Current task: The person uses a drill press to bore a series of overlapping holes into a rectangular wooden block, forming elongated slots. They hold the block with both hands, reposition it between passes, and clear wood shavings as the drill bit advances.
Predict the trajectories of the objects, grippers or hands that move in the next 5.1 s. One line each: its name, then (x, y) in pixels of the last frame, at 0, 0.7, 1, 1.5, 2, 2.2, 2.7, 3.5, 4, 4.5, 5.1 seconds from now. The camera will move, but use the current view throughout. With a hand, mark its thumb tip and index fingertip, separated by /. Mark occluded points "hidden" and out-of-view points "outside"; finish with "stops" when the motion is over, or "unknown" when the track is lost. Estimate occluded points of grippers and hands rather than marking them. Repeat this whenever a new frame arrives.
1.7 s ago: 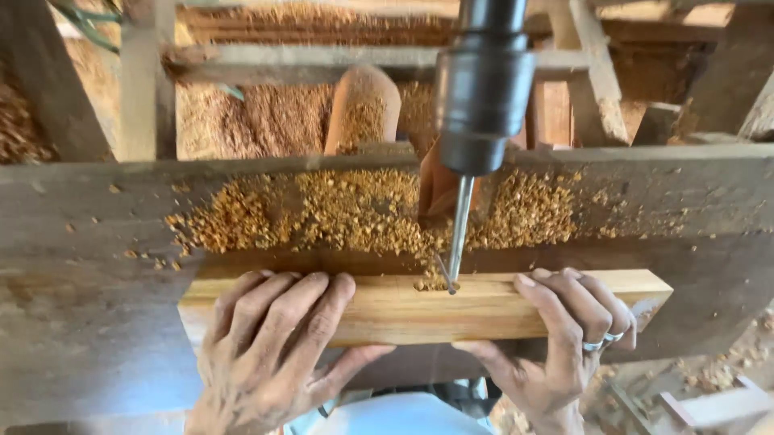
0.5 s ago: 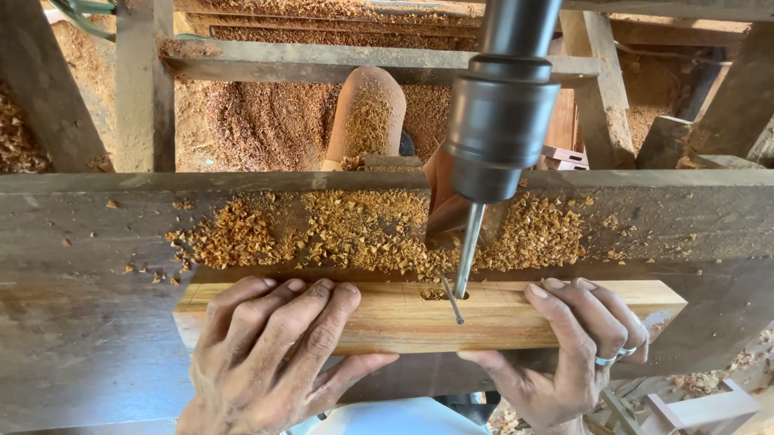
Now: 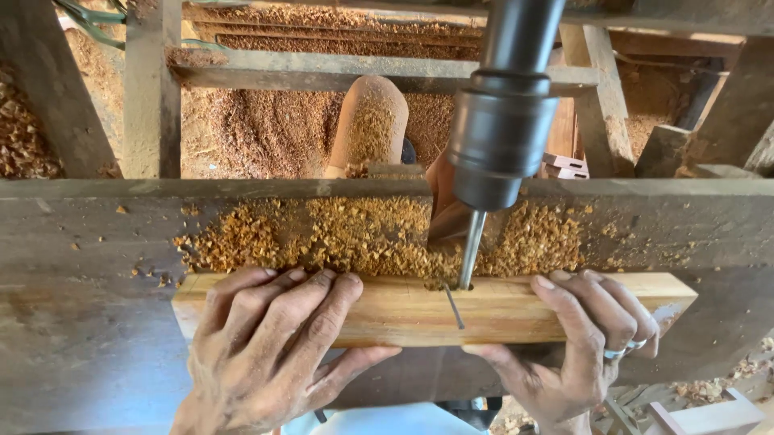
rectangular wooden block: (433, 312) (433, 313) (439, 317) (446, 313) (438, 316) (436, 319) (471, 313) (462, 311) (449, 318) (429, 330) (425, 326)
left hand: (385, 345)/(349, 278) (384, 349)/(348, 280) (390, 354)/(353, 285) (394, 349)/(356, 279) (383, 348)/(347, 283) (383, 356)/(341, 291) (413, 350)/(373, 284) (414, 343)/(373, 279) (404, 349)/(361, 283) (382, 365)/(345, 305) (374, 360)/(344, 300)
right hand: (469, 349)/(549, 285) (465, 349)/(539, 289) (469, 359)/(542, 297) (477, 350)/(555, 293) (475, 353)/(545, 293) (466, 357)/(536, 294) (495, 349)/(564, 285) (492, 344)/(566, 283) (483, 356)/(552, 290) (516, 363)/(605, 305) (512, 359)/(577, 299)

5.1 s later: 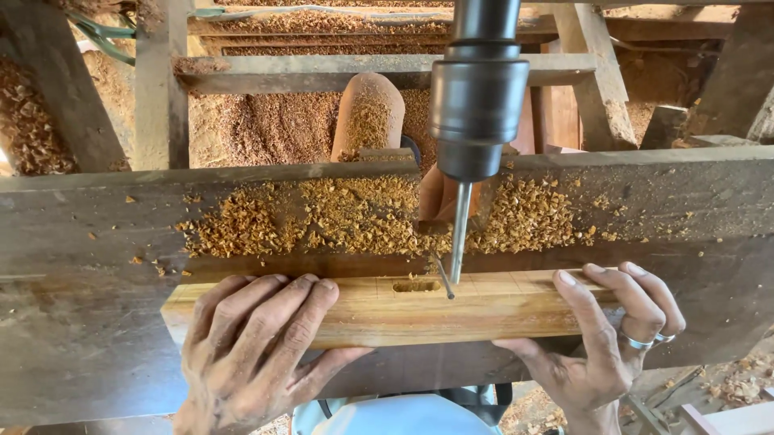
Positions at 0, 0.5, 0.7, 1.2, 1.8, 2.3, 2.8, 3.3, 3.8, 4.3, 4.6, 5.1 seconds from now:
left hand: (361, 345)/(328, 286) (362, 343)/(329, 282) (363, 341)/(330, 282) (363, 332)/(331, 280) (363, 328)/(332, 277) (362, 325)/(331, 271) (360, 347)/(329, 287) (364, 343)/(333, 286) (364, 338)/(333, 284) stops

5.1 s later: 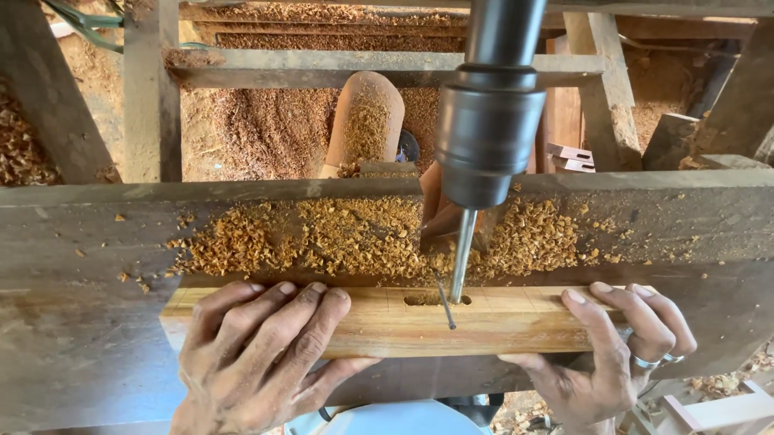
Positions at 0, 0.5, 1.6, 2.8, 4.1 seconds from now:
left hand: (365, 351)/(336, 295) (379, 384)/(332, 311) (106, 324)/(164, 332) (177, 323)/(155, 321) (148, 323)/(156, 327)
right hand: (508, 358)/(574, 298) (539, 381)/(591, 322) (680, 297)/(657, 324) (672, 285)/(654, 318) (661, 304)/(649, 330)

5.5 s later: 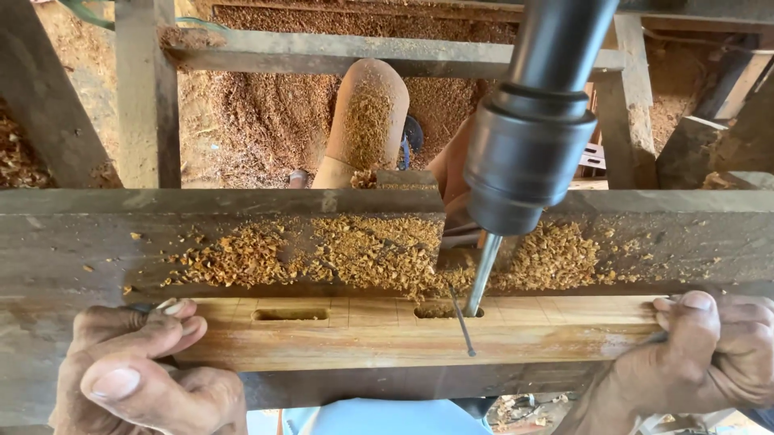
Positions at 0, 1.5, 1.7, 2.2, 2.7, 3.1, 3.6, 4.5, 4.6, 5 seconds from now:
rectangular wooden block: (424, 332) (421, 329) (419, 327) (418, 322) (421, 329) (430, 364) (426, 338) (425, 327) (427, 338) (429, 333)
left hand: (155, 341)/(151, 317) (155, 325)/(150, 340) (134, 343)/(157, 351) (138, 327)/(150, 344) (136, 344)/(137, 342) (97, 417)/(176, 379) (179, 360)/(158, 347) (171, 358)/(148, 332) (109, 361)/(181, 342) (153, 341)/(174, 343)
right hand: (706, 304)/(684, 335) (695, 298)/(676, 315) (697, 296)/(665, 311) (695, 291)/(663, 304) (706, 295)/(674, 309) (696, 324)/(674, 356) (678, 306)/(658, 330) (702, 290)/(672, 326) (694, 306)/(665, 340) (708, 297)/(679, 323)

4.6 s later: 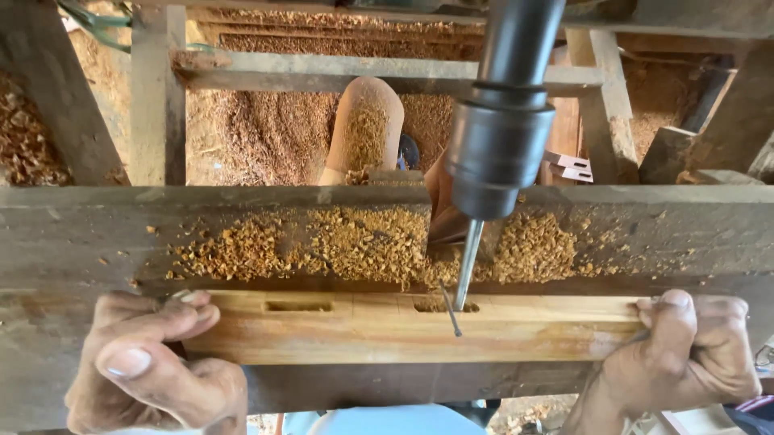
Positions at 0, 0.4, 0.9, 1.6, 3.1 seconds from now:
left hand: (119, 332)/(186, 324) (160, 317)/(180, 323) (115, 304)/(166, 327) (163, 350)/(155, 334) (167, 335)/(141, 308)
right hand: (688, 304)/(661, 339) (700, 294)/(673, 320) (685, 296)/(662, 336) (674, 304)/(656, 341) (676, 295)/(657, 323)

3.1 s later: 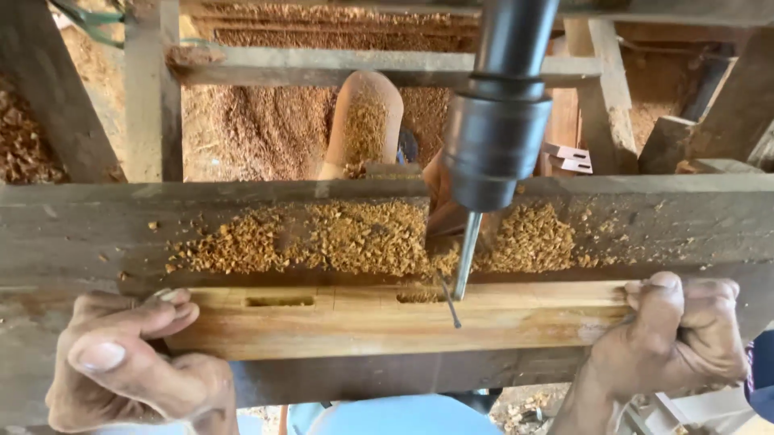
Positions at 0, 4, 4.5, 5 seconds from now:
rectangular wooden block: (409, 319) (553, 328) (571, 328) (476, 351)
right hand: (673, 288)/(654, 316) (550, 379)/(574, 311) (564, 369)/(607, 304) (557, 376)/(607, 312)

